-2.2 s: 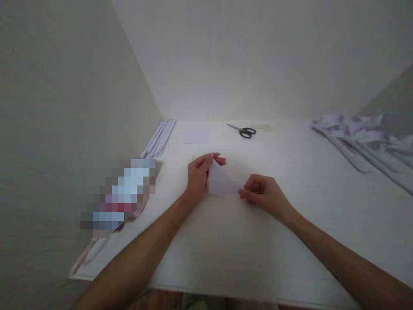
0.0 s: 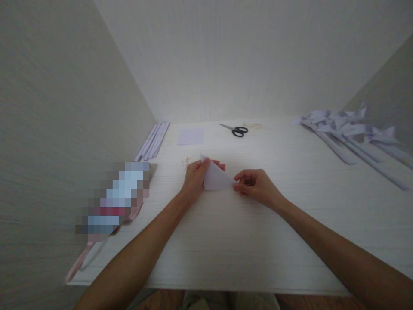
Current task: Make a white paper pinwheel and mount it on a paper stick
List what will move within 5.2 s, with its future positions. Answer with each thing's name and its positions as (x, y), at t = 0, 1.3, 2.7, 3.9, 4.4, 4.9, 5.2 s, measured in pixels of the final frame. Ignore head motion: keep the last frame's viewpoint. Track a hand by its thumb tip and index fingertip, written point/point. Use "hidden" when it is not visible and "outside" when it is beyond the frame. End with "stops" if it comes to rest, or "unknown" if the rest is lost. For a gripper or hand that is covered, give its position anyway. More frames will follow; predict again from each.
white square paper sheet: (215, 178) (223, 187) (245, 210) (255, 196) (252, 193) (252, 191) (253, 189)
left hand: (211, 158)/(218, 163) (220, 163)/(226, 169) (246, 184)/(241, 197) (242, 179)/(236, 197) (247, 186)/(236, 198) stops
right hand: (233, 187)/(234, 184) (230, 180)/(237, 191) (239, 172)/(248, 181) (255, 158)/(266, 169) (242, 172)/(250, 178) (270, 149)/(274, 161) (248, 165)/(256, 176)

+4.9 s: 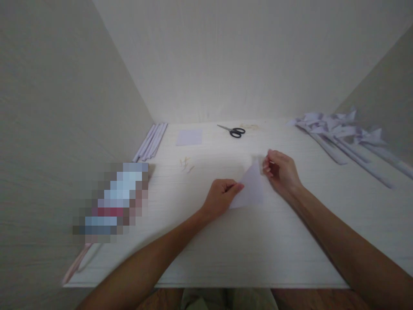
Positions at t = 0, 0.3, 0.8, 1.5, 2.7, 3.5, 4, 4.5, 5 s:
white square paper sheet: (250, 189) (251, 188) (265, 175) (246, 194) (236, 177) (243, 182) (244, 183) (234, 173) (232, 166)
left hand: (244, 184)/(235, 198) (246, 182)/(236, 196) (229, 176)/(229, 188) (240, 185)/(233, 196) (229, 178)/(236, 173) (238, 179)/(236, 186) (241, 181)/(234, 184) (227, 169)/(230, 177) (227, 172)/(222, 158)
right hand: (267, 149)/(271, 160) (246, 165)/(254, 175) (265, 152)/(271, 160) (250, 162)/(257, 169) (243, 168)/(250, 178) (247, 167)/(243, 164) (249, 169)/(246, 165) (240, 175)/(245, 184) (241, 174)/(243, 178)

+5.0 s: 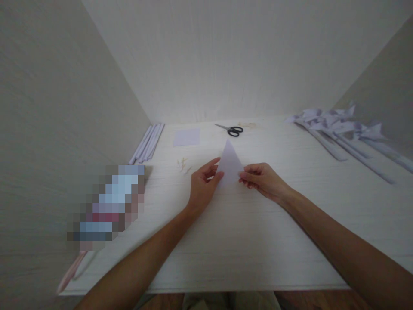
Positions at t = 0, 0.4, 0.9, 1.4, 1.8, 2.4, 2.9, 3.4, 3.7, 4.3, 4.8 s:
white square paper sheet: (230, 166) (232, 167) (228, 168) (229, 170) (238, 175) (224, 173) (239, 174) (237, 177) (236, 180) (240, 188) (243, 201)
left hand: (224, 172)/(220, 158) (236, 182)/(227, 161) (221, 167)/(227, 175) (222, 166)/(228, 171) (230, 174)/(231, 186) (218, 168)/(216, 169) (219, 185)/(236, 163) (242, 190)/(235, 163) (245, 191)/(232, 165) (239, 186)/(229, 189) (241, 188)/(232, 197)
right hand: (239, 175)/(241, 178) (239, 174)/(244, 179) (237, 174)/(252, 180) (238, 171)/(245, 166) (243, 167)/(246, 167) (232, 179)/(234, 183) (242, 162)/(231, 172) (239, 166)/(238, 180) (235, 171)/(238, 186) (242, 166)/(241, 167) (238, 173)/(243, 175)

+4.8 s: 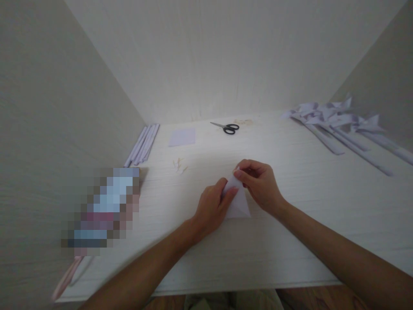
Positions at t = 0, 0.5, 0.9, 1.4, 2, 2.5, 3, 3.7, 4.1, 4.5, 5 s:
white square paper sheet: (237, 200) (237, 199) (237, 199) (236, 200) (234, 198) (228, 196) (213, 176) (210, 181) (208, 181) (207, 182) (205, 184)
left hand: (236, 187)/(227, 196) (235, 187)/(226, 197) (235, 188)/(226, 199) (235, 188)/(226, 198) (234, 188)/(224, 191) (232, 191)/(219, 193) (202, 163)/(203, 158) (195, 167)/(199, 165) (194, 163)/(198, 159) (194, 162)/(199, 165) (189, 158)/(198, 163)
right hand: (232, 172)/(237, 174) (234, 175)/(236, 173) (234, 174)/(238, 176) (235, 173)/(238, 177) (237, 171)/(241, 177) (231, 177)/(234, 183) (235, 170)/(236, 173) (232, 179)/(234, 183) (230, 183)/(233, 188) stops

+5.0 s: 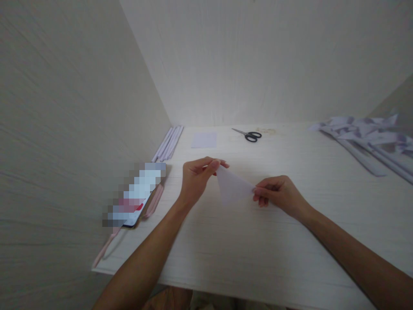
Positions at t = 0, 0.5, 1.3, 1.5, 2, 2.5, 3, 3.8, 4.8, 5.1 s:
white square paper sheet: (230, 187) (226, 184) (225, 192) (227, 195) (226, 193) (224, 190) (235, 200) (255, 192) (263, 194) (265, 198)
left hand: (220, 160)/(227, 166) (214, 156)/(217, 164) (216, 163)/(218, 170) (218, 166)/(220, 172) (213, 162)/(218, 169) (223, 160)/(217, 167) (240, 177)/(231, 184) (251, 185)/(243, 196) (257, 189)/(251, 202) (258, 191)/(252, 204)
right hand: (252, 191)/(254, 196) (250, 190)/(254, 201) (249, 203)/(259, 212) (245, 206)/(262, 213) (240, 207)/(253, 215) (243, 200)/(254, 208) (255, 197)/(268, 203) (260, 174)/(263, 179) (277, 161)/(279, 163) (268, 166)/(273, 178)

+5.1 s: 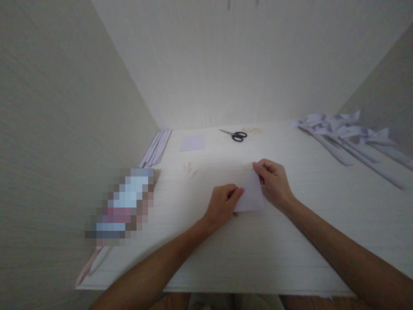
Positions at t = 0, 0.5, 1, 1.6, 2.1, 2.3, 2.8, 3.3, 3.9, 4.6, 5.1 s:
white square paper sheet: (250, 195) (246, 207) (270, 175) (253, 201) (252, 200) (264, 187) (248, 178) (218, 168) (202, 160) (215, 159) (220, 162)
black-handled scissors: (234, 135) (234, 135) (234, 135) (234, 135) (234, 135) (234, 135) (234, 135) (234, 135) (234, 135) (233, 136) (249, 136)
left hand: (243, 188)/(240, 201) (240, 187)/(238, 197) (241, 195)/(241, 202) (247, 193)/(237, 204) (246, 190)/(236, 204) (247, 191)/(243, 207) (249, 186)/(247, 189) (213, 165)/(213, 168) (214, 163)/(213, 163) (221, 167)/(222, 173) (224, 169)/(224, 175)
right hand: (252, 164)/(257, 175) (245, 171)/(250, 181) (281, 146)/(283, 157) (249, 167)/(254, 177) (244, 171)/(249, 182) (265, 156)/(272, 169) (261, 157)/(253, 164) (232, 186)/(233, 195) (223, 174)/(232, 180) (237, 139)/(239, 138) (248, 142)/(250, 146)

